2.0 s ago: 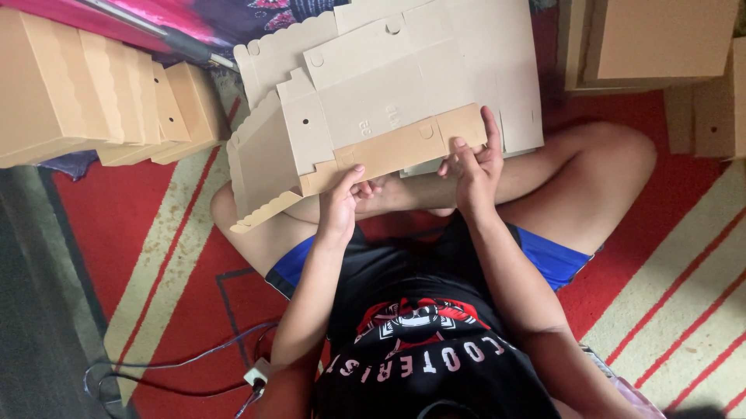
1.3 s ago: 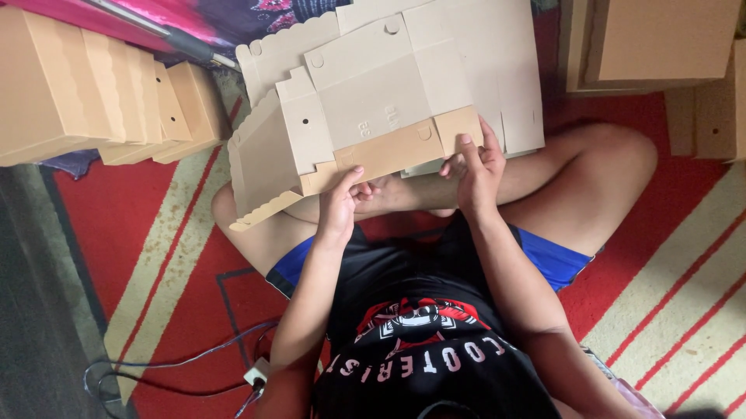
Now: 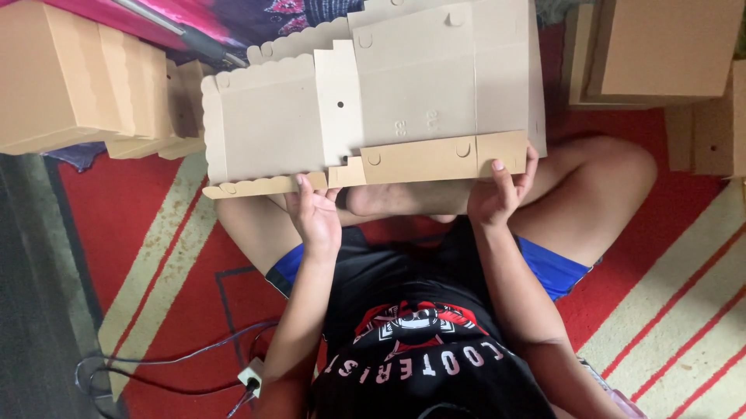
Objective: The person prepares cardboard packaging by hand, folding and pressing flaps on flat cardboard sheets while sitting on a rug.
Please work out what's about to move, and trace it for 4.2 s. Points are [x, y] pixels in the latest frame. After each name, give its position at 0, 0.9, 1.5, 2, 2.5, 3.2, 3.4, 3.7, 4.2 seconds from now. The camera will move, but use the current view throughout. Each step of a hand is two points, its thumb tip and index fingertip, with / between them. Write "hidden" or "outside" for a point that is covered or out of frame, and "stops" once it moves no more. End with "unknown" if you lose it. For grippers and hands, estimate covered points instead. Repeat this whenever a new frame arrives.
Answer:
flat die-cut cardboard box blank: [364, 114] [362, 108] [360, 119] [353, 121] [351, 122] [355, 126] [354, 125] [350, 129] [348, 131]
left hand: [298, 174]/[292, 162] [273, 116]/[247, 98] [320, 153]/[276, 141] [331, 157]/[286, 140] [336, 156]/[293, 138] [329, 170]/[292, 144] [326, 177]/[288, 147] stops
right hand: [499, 160]/[526, 142] [497, 148]/[517, 138] [475, 156]/[481, 140] [478, 172]/[475, 135] [453, 191]/[447, 155] [491, 143]/[501, 113] [483, 141]/[496, 114] [467, 143]/[485, 116] [462, 143]/[484, 107]

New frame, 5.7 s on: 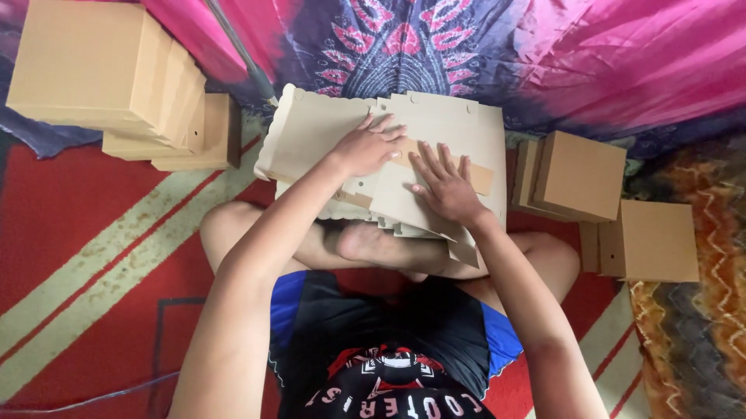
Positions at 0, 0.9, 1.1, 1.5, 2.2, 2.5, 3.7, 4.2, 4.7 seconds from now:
left hand: [396, 150]/[405, 139] [398, 163]/[411, 142] [398, 164]/[410, 142] [398, 164]/[408, 143] [396, 163]/[405, 141] [396, 162]/[404, 140] [390, 156]/[399, 141] [389, 157]/[398, 138] [393, 171]/[398, 138]
right hand: [412, 188]/[410, 155] [396, 188]/[405, 150] [395, 189]/[405, 150] [400, 190]/[415, 154] [431, 190]/[443, 159] [440, 190]/[456, 162] [397, 176]/[405, 146] stops

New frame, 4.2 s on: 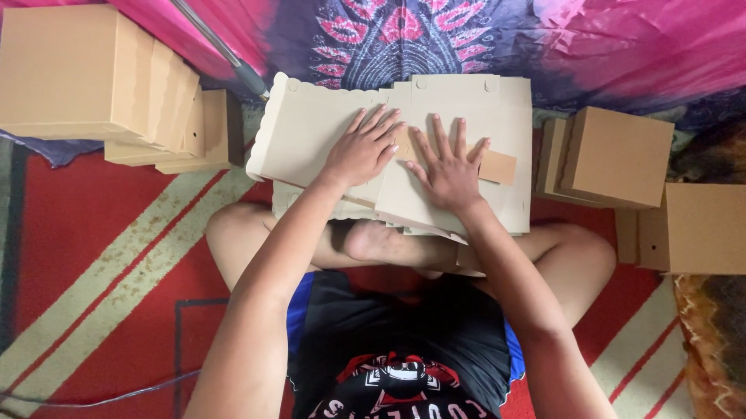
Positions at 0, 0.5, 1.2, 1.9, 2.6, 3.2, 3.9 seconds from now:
left hand: [397, 146]/[407, 124] [402, 161]/[406, 125] [404, 163]/[406, 130] [400, 154]/[406, 131] stops
right hand: [405, 163]/[413, 130] [405, 161]/[412, 129] [406, 161]/[411, 129] [408, 165]/[421, 132] [409, 168]/[429, 133] [406, 164]/[413, 129] [407, 164]/[415, 130]

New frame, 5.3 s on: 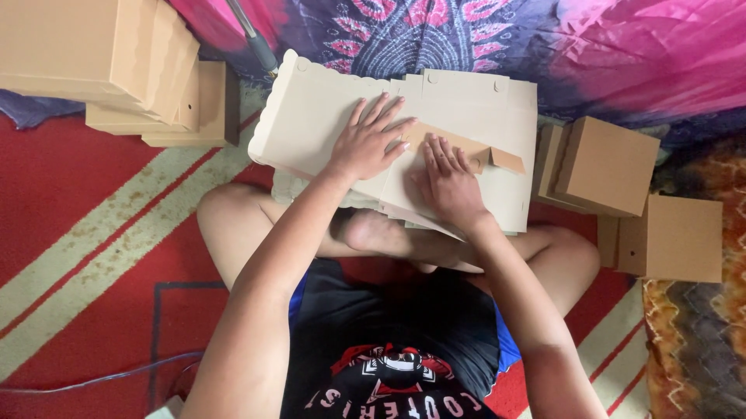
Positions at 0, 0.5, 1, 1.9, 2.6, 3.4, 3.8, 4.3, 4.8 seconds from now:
right hand: [414, 177]/[425, 144] [417, 177]/[427, 146] [419, 164]/[428, 128] [417, 162]/[427, 128] [417, 161]/[422, 126] [411, 163]/[423, 133] [479, 114]/[500, 86] [451, 149]/[466, 119] [441, 169]/[456, 135]

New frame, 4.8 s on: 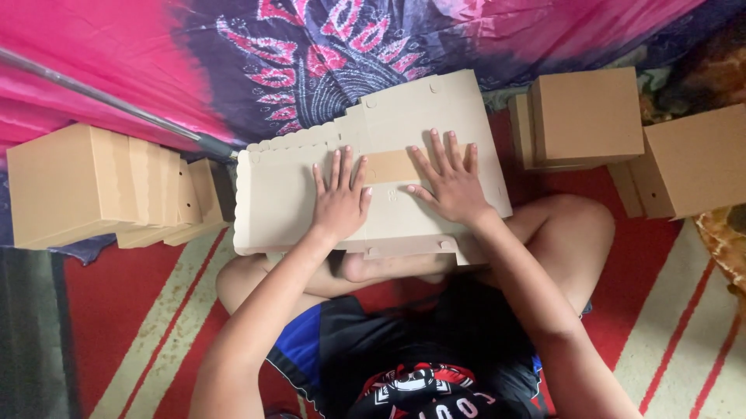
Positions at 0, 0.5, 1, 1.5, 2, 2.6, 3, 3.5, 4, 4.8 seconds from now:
left hand: [369, 190]/[365, 160] [410, 186]/[415, 147] [422, 186]/[426, 155] [414, 188]/[413, 156] [434, 168]/[439, 143] [435, 149]/[434, 136] [438, 142]/[405, 106] stops
right hand: [406, 187]/[412, 150] [409, 185]/[419, 146] [464, 159]/[472, 133] [451, 160]/[449, 148] [446, 164]/[445, 152] [449, 168]/[443, 148] [453, 163]/[444, 145] [452, 159]/[453, 142] [468, 147]/[466, 132] [460, 142]/[461, 129]

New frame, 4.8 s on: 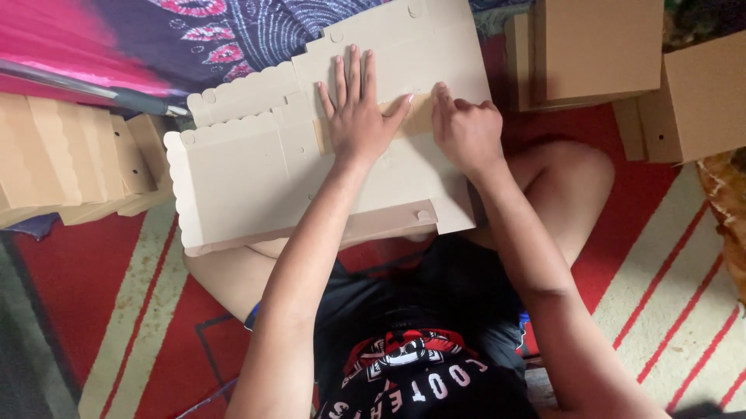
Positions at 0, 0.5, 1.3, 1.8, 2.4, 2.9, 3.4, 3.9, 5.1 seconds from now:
flat die-cut cardboard box blank: [315, 172] [318, 173] [318, 179] [321, 183] [316, 186] [311, 196] [336, 185] [355, 152] [348, 147]
left hand: [411, 97]/[367, 51] [411, 100]/[369, 54] [388, 96]/[372, 61] [346, 145]/[337, 84] [315, 151]/[302, 120] [328, 177]/[321, 148] [351, 163]/[338, 133] [380, 128]/[366, 95] [360, 147]/[353, 104]
right hand: [438, 99]/[440, 82] [423, 114]/[424, 95] [411, 116]/[408, 99] [408, 122]/[403, 105] [404, 128]/[401, 113] [410, 145]/[413, 140] [439, 123]/[445, 99] [411, 148]/[403, 123] [370, 148]/[362, 96]

